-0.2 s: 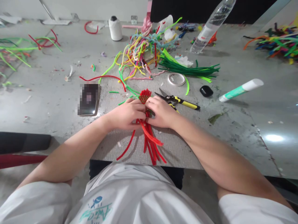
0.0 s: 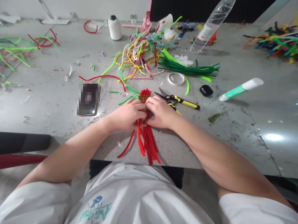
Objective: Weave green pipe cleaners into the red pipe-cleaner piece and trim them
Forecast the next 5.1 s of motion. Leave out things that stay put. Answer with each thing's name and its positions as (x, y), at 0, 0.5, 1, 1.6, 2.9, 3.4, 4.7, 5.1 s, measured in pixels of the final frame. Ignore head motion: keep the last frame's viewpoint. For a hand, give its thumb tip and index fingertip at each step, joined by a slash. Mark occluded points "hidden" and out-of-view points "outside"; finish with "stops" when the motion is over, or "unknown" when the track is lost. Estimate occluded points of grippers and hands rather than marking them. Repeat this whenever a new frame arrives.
left hand: (143, 123)/(140, 122) (135, 123)/(140, 126) (139, 124)/(141, 125) (140, 129)/(140, 127) (140, 125)/(142, 127) (145, 125)/(145, 125) (145, 134)/(141, 127) (143, 135)/(141, 130)
right hand: (143, 119)/(143, 113) (143, 118)/(144, 114) (144, 120)/(144, 115) (143, 134)/(141, 115) (142, 132)/(141, 116) (146, 127)/(145, 116) stops

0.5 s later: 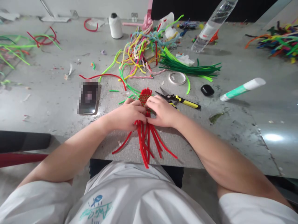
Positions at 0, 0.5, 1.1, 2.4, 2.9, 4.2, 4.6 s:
left hand: (135, 123)/(140, 125) (139, 123)/(141, 125) (141, 128)/(140, 126) (141, 125)/(142, 127) (145, 124)/(146, 125) (145, 133)/(142, 127) (144, 134)/(141, 129)
right hand: (144, 118)/(145, 114) (144, 119)/(145, 114) (144, 134)/(142, 115) (142, 131)/(142, 116) (147, 126)/(145, 115) stops

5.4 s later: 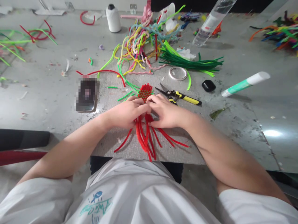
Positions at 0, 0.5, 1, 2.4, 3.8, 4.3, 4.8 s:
red and green woven pipe-cleaner piece: (147, 115) (146, 115) (145, 114) (141, 113) stops
left hand: (140, 119)/(146, 115) (141, 118)/(143, 115) (145, 120)/(143, 114) (136, 118)/(138, 108) (140, 118)/(138, 107) (137, 113)/(138, 107) (133, 114)/(139, 107)
right hand: (148, 123)/(145, 115) (148, 119)/(144, 114) (148, 117)/(143, 114) (141, 121)/(140, 120) (140, 121)/(140, 121) (140, 122)/(143, 124) (143, 125)/(146, 127)

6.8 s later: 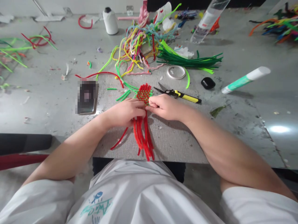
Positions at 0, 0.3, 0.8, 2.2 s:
left hand: (135, 117)/(140, 119) (134, 117)/(139, 119) (135, 117)/(139, 117) (143, 118)/(145, 119)
right hand: (144, 108)/(156, 108) (146, 109)/(156, 111) (147, 116)/(150, 115) (152, 123)/(151, 127)

